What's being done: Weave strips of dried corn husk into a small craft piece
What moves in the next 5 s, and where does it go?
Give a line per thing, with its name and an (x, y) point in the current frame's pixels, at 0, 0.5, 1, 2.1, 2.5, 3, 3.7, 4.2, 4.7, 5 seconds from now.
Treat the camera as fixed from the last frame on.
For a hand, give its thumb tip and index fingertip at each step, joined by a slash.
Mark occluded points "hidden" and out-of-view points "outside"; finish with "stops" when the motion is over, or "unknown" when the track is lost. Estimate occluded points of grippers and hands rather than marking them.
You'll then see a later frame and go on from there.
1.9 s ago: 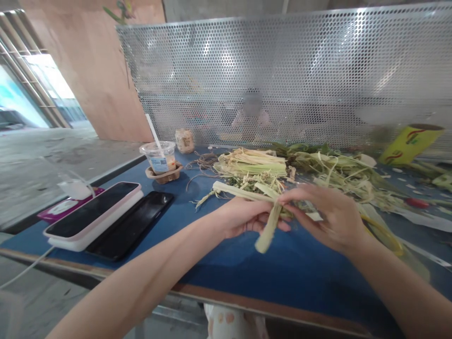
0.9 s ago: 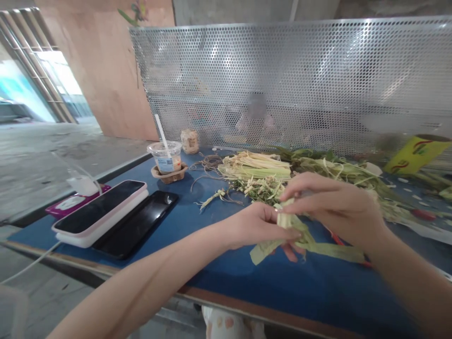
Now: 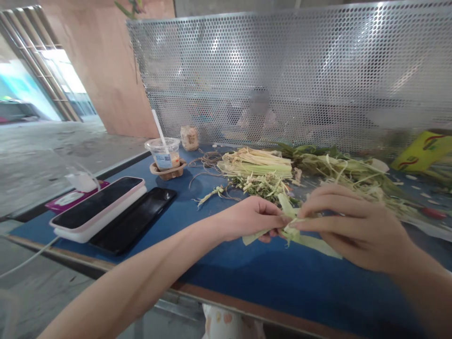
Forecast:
woven corn husk strips: (292, 228) (287, 223) (285, 220) (285, 211) (286, 208) (283, 204) (279, 197) (268, 182) (271, 185) (289, 192)
left hand: (291, 225)/(287, 233) (298, 223)/(280, 230) (290, 218)/(275, 227) (284, 212)/(266, 220) (286, 207)/(268, 220) (278, 203)/(270, 215) (275, 197)/(276, 205) (264, 181)/(267, 188) (279, 187)/(271, 188) (285, 191)/(286, 196)
right hand: (316, 224)/(299, 231) (303, 226)/(291, 229) (310, 226)/(290, 229) (291, 217)/(289, 217) (290, 216)/(286, 205) (288, 211)/(286, 199) (282, 212)/(297, 223) (293, 217)/(307, 232) (294, 222)/(311, 238) (281, 209)/(280, 191)

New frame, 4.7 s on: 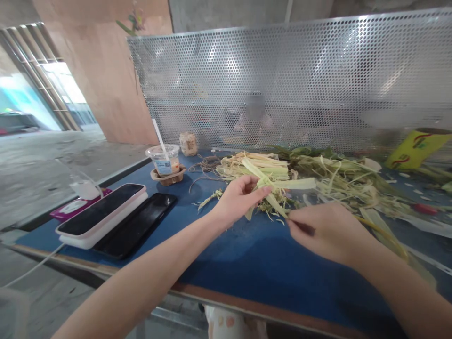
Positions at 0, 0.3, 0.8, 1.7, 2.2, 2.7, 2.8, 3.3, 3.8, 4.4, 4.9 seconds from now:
woven corn husk strips: (267, 186) (284, 192) (291, 200) (288, 203) (292, 199) (281, 200) (278, 204) (275, 203) (266, 193) (266, 184) (278, 197)
left hand: (274, 188)/(267, 190) (280, 192)/(282, 196) (279, 202)/(269, 190) (279, 189)/(277, 198) (289, 212)/(286, 201) (292, 217)/(288, 190) (292, 213)/(289, 186) (293, 212)/(287, 213) (284, 200)/(276, 199) (270, 178)/(273, 196) (280, 194)/(277, 180)
right hand: (290, 221)/(307, 236) (277, 209)/(277, 192) (280, 204)/(281, 208) (283, 203)/(277, 209) (285, 207)/(281, 200) unknown

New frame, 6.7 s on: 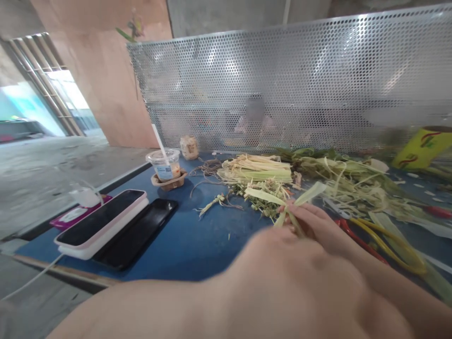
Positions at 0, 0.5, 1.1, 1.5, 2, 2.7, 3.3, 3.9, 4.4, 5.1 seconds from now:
woven corn husk strips: (287, 206) (288, 205) (295, 209) (288, 209) (292, 207) (288, 204) (280, 210) (273, 205) (282, 216) (267, 202)
right hand: (285, 204)/(284, 214) (285, 204)/(281, 212) (295, 208)/(288, 214) (285, 207)/(282, 216) (285, 210)/(285, 208) (294, 194)/(284, 205) (283, 206)/(282, 191) (288, 202)/(279, 190) (296, 199)/(299, 213) (286, 218)/(275, 203)

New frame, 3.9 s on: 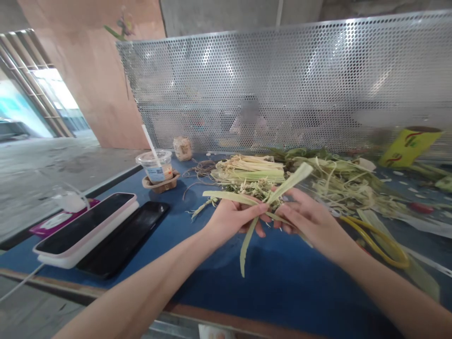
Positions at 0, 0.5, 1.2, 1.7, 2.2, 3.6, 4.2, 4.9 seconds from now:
woven corn husk strips: (264, 206) (272, 217) (258, 203) (274, 218) (272, 216) (247, 193) (246, 195) (252, 205)
left hand: (270, 202)/(269, 215) (280, 215)/(273, 221) (265, 199)/(265, 205) (281, 215)/(274, 220) (278, 216)/(274, 221) (251, 189)/(250, 195) (251, 189)/(248, 192) (258, 195)/(254, 199)
right hand: (278, 203)/(270, 191) (286, 200)/(289, 213) (277, 219)/(266, 204) (283, 200)/(289, 215) (287, 191)/(297, 159) (266, 203)/(269, 213) (253, 219)/(258, 232) (266, 218)/(256, 220)

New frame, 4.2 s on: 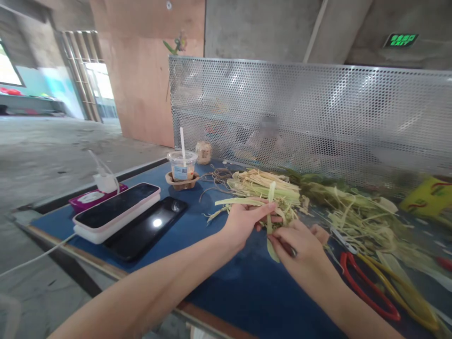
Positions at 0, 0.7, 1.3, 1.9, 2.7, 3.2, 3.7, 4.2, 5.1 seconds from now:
woven corn husk strips: (270, 209) (277, 220) (284, 218) (282, 218) (285, 223) (288, 226) (293, 228) (286, 229) (272, 229)
left hand: (278, 204)/(272, 207) (285, 211)/(278, 214) (289, 221)/(283, 219) (287, 219)/(276, 214) (286, 221)/(283, 224) (292, 230)/(284, 225) (297, 236)/(291, 235) (301, 240)/(292, 239) (291, 245)/(293, 253)
right hand: (273, 234)/(276, 248) (290, 236)/(280, 235) (296, 222)/(294, 224) (295, 222)/(305, 219) (302, 239)/(287, 236) (296, 230)/(300, 233) (295, 224)/(299, 214) (300, 234)/(291, 224) (276, 227)/(264, 217)

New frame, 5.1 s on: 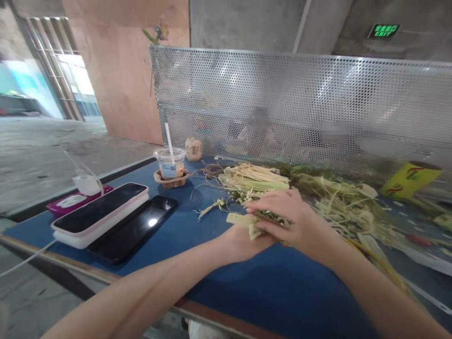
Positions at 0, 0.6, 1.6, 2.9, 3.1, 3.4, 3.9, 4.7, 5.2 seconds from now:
woven corn husk strips: (260, 222) (278, 219) (281, 225) (280, 224) (281, 227) (281, 230) (284, 226) (295, 222) (295, 219)
left hand: (279, 236)/(280, 243) (276, 226)/(280, 231) (279, 224)/(280, 234) (279, 238)/(282, 230) (281, 239)/(281, 234) (285, 240)/(281, 236) (288, 238)/(284, 235) (285, 235)/(271, 191) (278, 229)/(268, 192)
right hand: (263, 220)/(251, 210) (297, 229)/(277, 224) (294, 227)/(289, 230) (294, 235)/(283, 238) (290, 236)/(282, 241) (289, 234)/(286, 238) (292, 233)/(286, 228) (282, 237)/(278, 223) (275, 229)/(276, 220)

